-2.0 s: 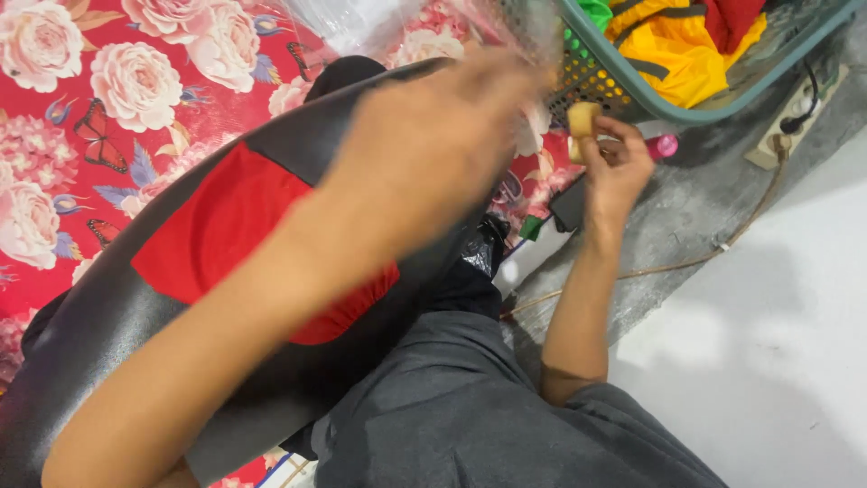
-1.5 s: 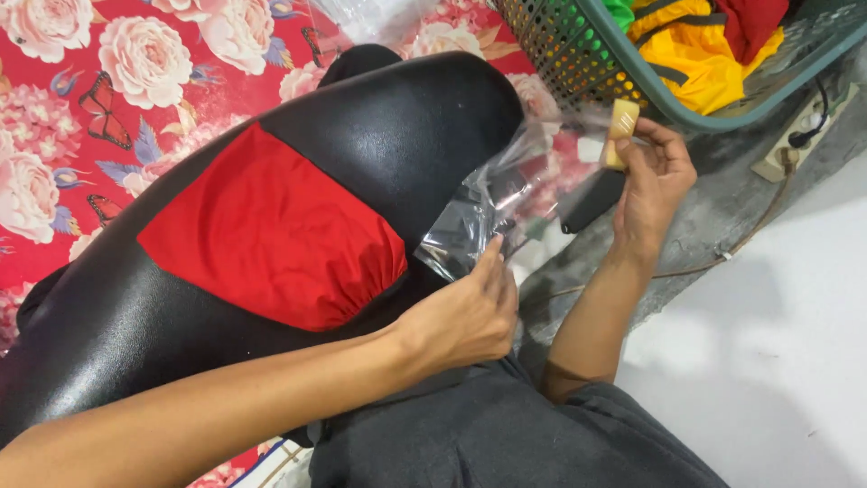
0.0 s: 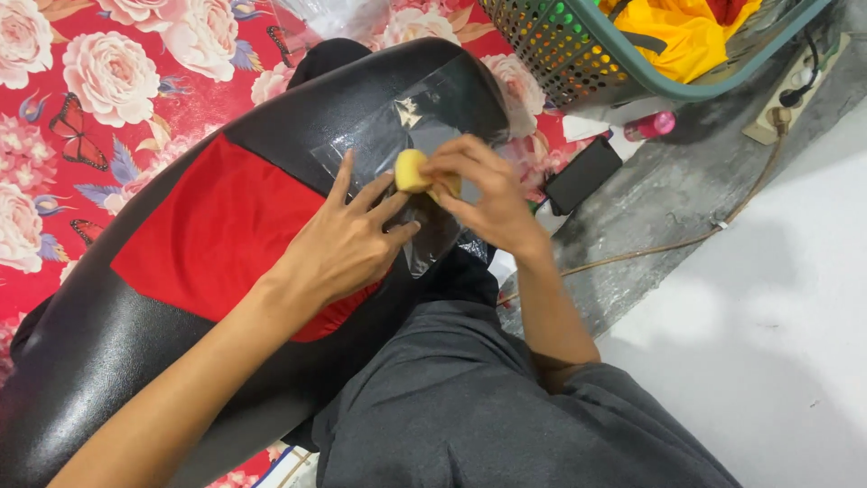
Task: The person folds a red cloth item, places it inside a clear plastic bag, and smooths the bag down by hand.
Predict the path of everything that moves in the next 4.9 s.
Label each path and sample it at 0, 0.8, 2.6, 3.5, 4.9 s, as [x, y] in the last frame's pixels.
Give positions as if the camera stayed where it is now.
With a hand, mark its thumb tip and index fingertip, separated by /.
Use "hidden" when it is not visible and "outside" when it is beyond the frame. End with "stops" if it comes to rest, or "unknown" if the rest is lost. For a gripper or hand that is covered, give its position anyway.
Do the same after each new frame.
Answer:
clear plastic bag: [413, 156] [415, 155] [424, 144] [436, 208] [167, 373]
yellow sponge: [413, 171] [481, 80] outside [535, 153] [531, 140]
left hand: [390, 243]/[411, 219] [396, 240]/[406, 219] [394, 213]/[396, 196] [339, 207]/[396, 179] outside
right hand: [438, 198]/[423, 173] [496, 104]/[489, 84] outside [538, 133]/[549, 109] [257, 345]/[240, 333]

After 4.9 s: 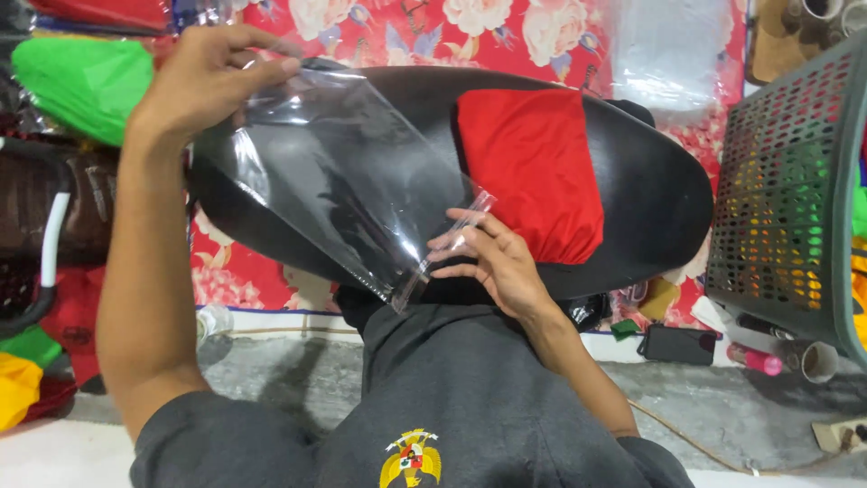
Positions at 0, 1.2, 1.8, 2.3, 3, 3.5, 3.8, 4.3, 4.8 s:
red cloth cover: [531, 171] [531, 171] [541, 169] [550, 168] [537, 154] [537, 149] [540, 148] [539, 148] [551, 159]
clear plastic bag: [349, 176] [357, 168] [321, 163] stops
left hand: [287, 67]/[294, 59] [279, 74]/[259, 29] [528, 256]/[485, 211] [562, 273]/[524, 225] [561, 263]/[579, 230] [574, 246]/[582, 238] [579, 245]/[586, 239] [559, 250]/[579, 235] [573, 250]/[586, 232]
right hand: [470, 231]/[451, 211] [625, 238]/[640, 227] [599, 254]/[625, 218] [617, 231]/[627, 218] [609, 210]/[619, 194] [601, 248]/[625, 212] [599, 249]/[609, 221] [598, 254]/[609, 222] [601, 261]/[650, 229]

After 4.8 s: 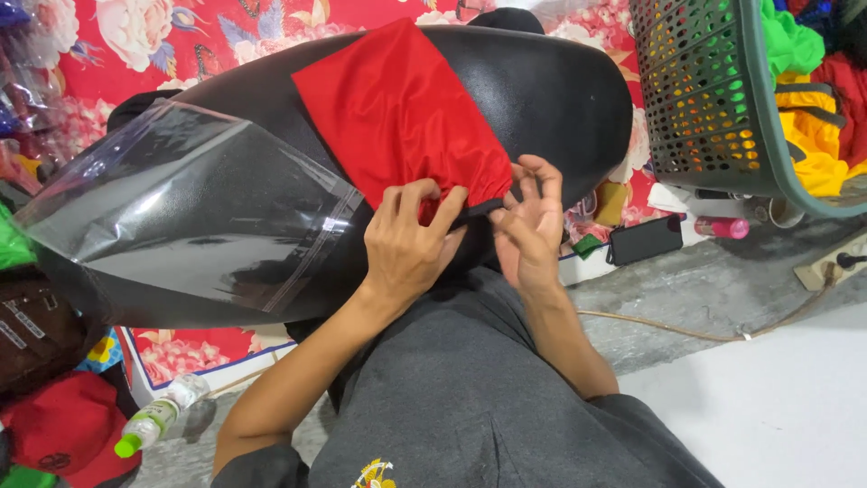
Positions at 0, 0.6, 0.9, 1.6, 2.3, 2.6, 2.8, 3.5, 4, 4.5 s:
red cloth cover: [401, 119] [449, 145] [483, 152] [460, 176] [442, 195] [456, 217] [447, 214] [436, 257] [446, 219] [480, 163]
left hand: [461, 208]/[460, 188] [420, 222]/[410, 193] [359, 191]/[299, 147] [325, 204]/[340, 212] [303, 205]/[311, 206] [301, 232]/[362, 208] [365, 245]/[358, 216] [330, 247]/[334, 240] [255, 223]/[275, 188] [293, 244]/[288, 245]
right hand: [487, 213]/[526, 159] [519, 188]/[515, 178] [557, 199]/[536, 173] [563, 205]/[538, 181] [550, 218]/[547, 216] [561, 232]/[553, 186] [553, 226]/[540, 183] [525, 246]/[517, 233] [531, 212]/[529, 208] [572, 180]/[565, 158]

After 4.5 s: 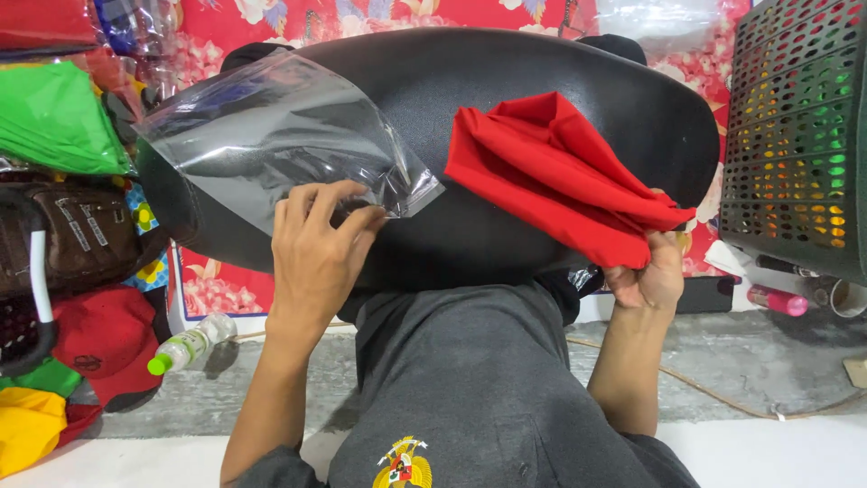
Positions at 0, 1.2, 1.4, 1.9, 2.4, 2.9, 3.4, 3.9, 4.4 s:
red cloth cover: [558, 179] [543, 185] [525, 190] [497, 174] [494, 150] [496, 145] [550, 142] [584, 184] [543, 194]
clear plastic bag: [284, 142] [173, 119] [108, 89] [322, 150] [354, 159] [355, 147] [343, 132] [354, 126] [360, 122]
left hand: [380, 211]/[378, 212] [69, 156]/[68, 145] [108, 167]/[129, 146] [332, 222]/[333, 229] [442, 233]/[472, 254] [404, 242]/[414, 217] [399, 198]/[403, 180] [426, 189]/[431, 177] [425, 162]/[421, 159]
right hand: [653, 216]/[650, 193] [626, 226]/[629, 199] [606, 231]/[615, 198] [569, 218]/[575, 199] [564, 198]/[574, 186] [565, 188]/[571, 182] [610, 213]/[625, 189] [671, 234]/[684, 216] [627, 219]/[634, 220]

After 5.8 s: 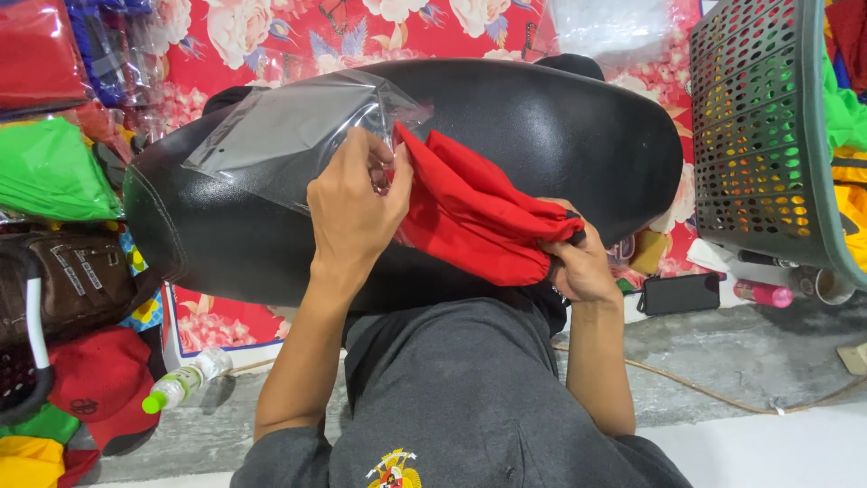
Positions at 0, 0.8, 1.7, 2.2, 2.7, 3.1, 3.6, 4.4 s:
clear plastic bag: [309, 138] [361, 127] [368, 128] [368, 133] [353, 122] [353, 120] [349, 121] [358, 126]
left hand: [401, 147]/[384, 158] [415, 153]/[400, 129] [421, 133]/[410, 129] [417, 180]/[457, 124] [419, 142]/[413, 129] [396, 149]/[408, 133] [409, 128]/[403, 126] [402, 189]/[454, 137]
right hand: [535, 241]/[540, 197] [538, 241]/[541, 200] [548, 238]/[544, 213] [547, 238]/[541, 213] [536, 247]/[532, 213] [538, 246]/[536, 214] [523, 248]/[517, 210] [535, 235]/[534, 203]

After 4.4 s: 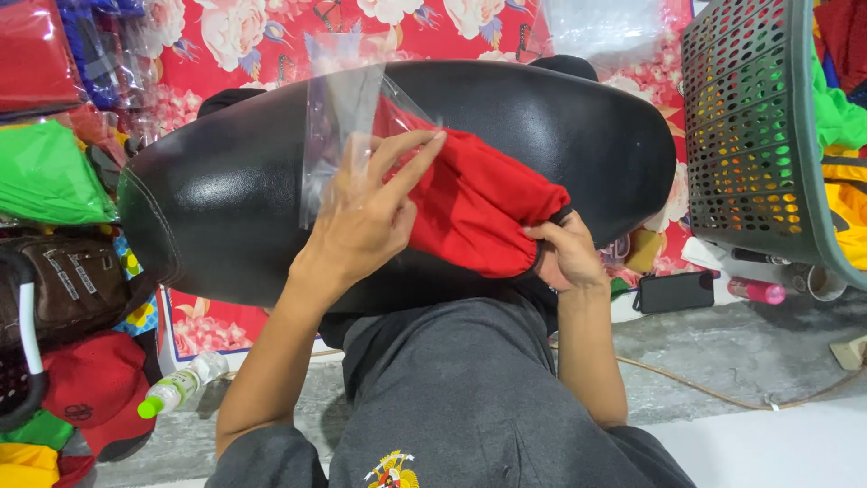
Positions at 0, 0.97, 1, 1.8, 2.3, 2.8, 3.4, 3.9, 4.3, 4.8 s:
red cloth cover: [471, 197] [448, 187] [448, 187] [445, 182] [442, 180] [407, 184] [396, 171] [421, 160] [423, 153] [406, 139]
clear plastic bag: [352, 125] [317, 157] [316, 158] [287, 158] [299, 174] [290, 173] [294, 170] [360, 145] [351, 142] [356, 133]
left hand: [397, 188]/[449, 135] [247, 143]/[179, 76] [234, 142]/[157, 71] [410, 241]/[353, 240] [420, 242]/[401, 255] [414, 248]/[402, 270] [425, 213]/[429, 157] [466, 222]/[493, 187] [448, 200]/[460, 166] [464, 208]/[458, 165]
right hand: [531, 233]/[530, 201] [523, 225]/[522, 198] [523, 225]/[521, 198] [523, 214]/[515, 186] [520, 215]/[514, 185] [490, 227]/[482, 196] [474, 203]/[465, 188] [498, 211]/[499, 210] [505, 196]/[486, 184] [489, 170]/[472, 162]

